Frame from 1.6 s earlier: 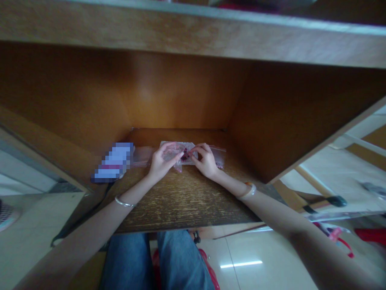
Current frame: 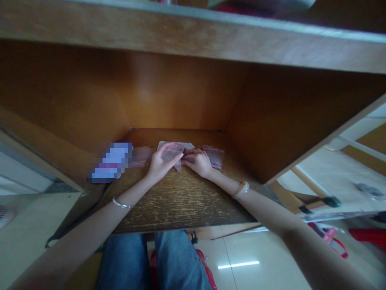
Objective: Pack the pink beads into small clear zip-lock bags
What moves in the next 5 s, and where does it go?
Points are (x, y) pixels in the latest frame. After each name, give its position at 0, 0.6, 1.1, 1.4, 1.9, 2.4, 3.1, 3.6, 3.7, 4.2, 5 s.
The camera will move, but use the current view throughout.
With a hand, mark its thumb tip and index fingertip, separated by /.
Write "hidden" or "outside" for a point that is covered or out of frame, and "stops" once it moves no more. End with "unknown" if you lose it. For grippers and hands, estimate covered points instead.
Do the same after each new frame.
left hand: (181, 155)/(177, 145) (182, 156)/(178, 145) (185, 160)/(182, 148) (184, 159)/(181, 148) (178, 152)/(169, 142) (179, 154)/(169, 141) (174, 150)/(168, 146) (172, 147)/(168, 150) (172, 147)/(169, 150) (170, 146)/(168, 148) (173, 148)/(171, 149)
right hand: (183, 162)/(182, 160) (185, 159)/(183, 159) (194, 149)/(189, 145) (190, 151)/(185, 144) (182, 158)/(182, 159) unknown

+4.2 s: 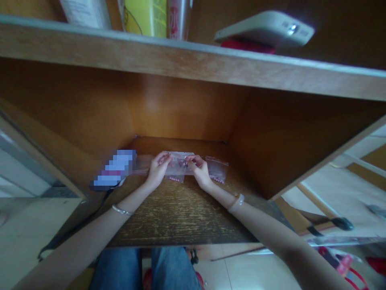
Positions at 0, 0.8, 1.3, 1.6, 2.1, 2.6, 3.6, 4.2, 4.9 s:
small clear zip-lock bag: (177, 168) (179, 169) (179, 169) (179, 167) (180, 166) (179, 169) (181, 169) (180, 170) (220, 178)
left hand: (174, 156)/(171, 158) (177, 158)/(174, 159) (178, 159)/(178, 160) (176, 158)/(175, 159) (176, 158)/(175, 159) (179, 161)/(179, 161) (182, 162)/(184, 164) (181, 163)/(183, 168) (214, 172)/(216, 161)
right hand: (188, 158)/(187, 160) (185, 159)/(185, 161) (185, 160)/(185, 162) (187, 158)/(186, 161) (186, 160)/(186, 161) (184, 161)/(182, 163) (184, 162)/(185, 166) (183, 163)/(182, 170) (219, 158)/(220, 169)

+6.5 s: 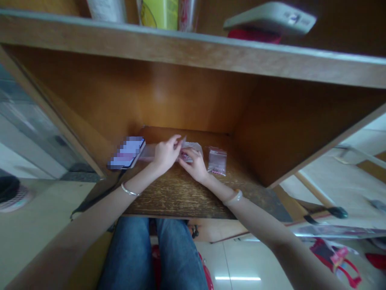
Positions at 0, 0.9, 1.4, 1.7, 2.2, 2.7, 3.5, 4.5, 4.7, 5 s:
small clear zip-lock bag: (182, 143) (182, 155) (186, 150) (190, 145) (190, 146) (185, 153) (186, 152) (186, 150) (186, 149) (190, 149)
left hand: (180, 142)/(179, 137) (186, 157)/(190, 143) (180, 153)/(187, 146) (181, 152)/(184, 144) (183, 154)/(185, 148) (185, 153)/(187, 151) (185, 155)/(185, 157) (183, 153)/(181, 156) (183, 154)/(185, 154) (181, 159)/(192, 144)
right hand: (179, 158)/(178, 153) (185, 156)/(180, 152) (184, 155)/(181, 152) (189, 152)/(187, 145) (185, 152)/(184, 152) (189, 150)/(188, 152) (187, 154)/(185, 157) (186, 155)/(183, 153) stops

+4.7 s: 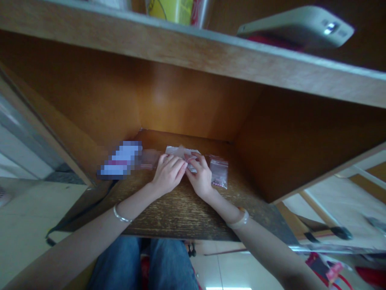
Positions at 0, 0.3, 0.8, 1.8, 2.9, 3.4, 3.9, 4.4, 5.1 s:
small clear zip-lock bag: (187, 158) (191, 158) (181, 162) (176, 157) (171, 158) (180, 162) (178, 159) (171, 159) (178, 162)
left hand: (184, 164)/(186, 163) (181, 169)/(193, 153) (185, 168)/(187, 152) (183, 162)/(175, 149) (181, 156)/(175, 149) (188, 169)/(182, 157) (185, 160)/(179, 151) (179, 154)/(174, 148) (189, 164)/(184, 153)
right hand: (186, 165)/(184, 159) (186, 166)/(183, 160) (188, 163)/(185, 158) (185, 165)/(184, 164) (185, 164)/(185, 163) (193, 156)/(190, 154) (189, 158)/(184, 153) (184, 165)/(181, 165) (191, 156)/(190, 156)

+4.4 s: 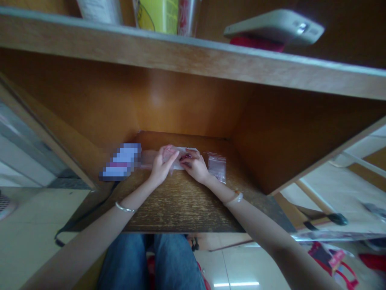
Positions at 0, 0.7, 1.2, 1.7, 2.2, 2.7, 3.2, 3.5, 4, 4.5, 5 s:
left hand: (177, 153)/(172, 147) (187, 162)/(182, 152) (180, 155)/(176, 148) (179, 155)/(175, 148) (180, 156)/(175, 145) (183, 159)/(178, 147) (180, 157)/(176, 146) (179, 156)/(174, 144) (182, 160)/(174, 146) (181, 159)/(176, 147) (180, 156)/(173, 146)
right hand: (183, 164)/(180, 163) (189, 154)/(188, 155) (184, 158)/(184, 159) (185, 161)/(188, 161) (190, 155)/(188, 157) (182, 144)/(180, 144) (180, 161)/(181, 161) (182, 160)/(184, 161) (189, 149)/(188, 149) (185, 152)/(182, 147) (180, 163)/(178, 161)

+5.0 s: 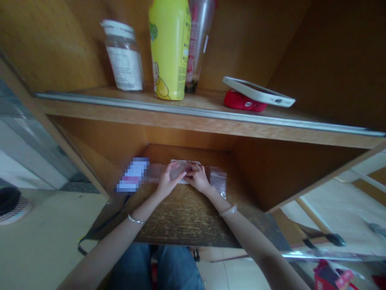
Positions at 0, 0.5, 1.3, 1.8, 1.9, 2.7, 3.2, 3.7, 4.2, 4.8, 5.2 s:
small clear zip-lock bag: (177, 171) (177, 172) (176, 171) (172, 170) (171, 170) (178, 174) (179, 175) (183, 174) (184, 175) (183, 178) (181, 177)
right hand: (184, 177)/(183, 176) (185, 176)/(183, 172) (189, 171)/(187, 167) (190, 175)/(192, 174) (190, 176)/(193, 175) (188, 178)/(190, 174) (186, 178)/(189, 177) (184, 174)/(184, 176) (188, 173)/(186, 169) stops

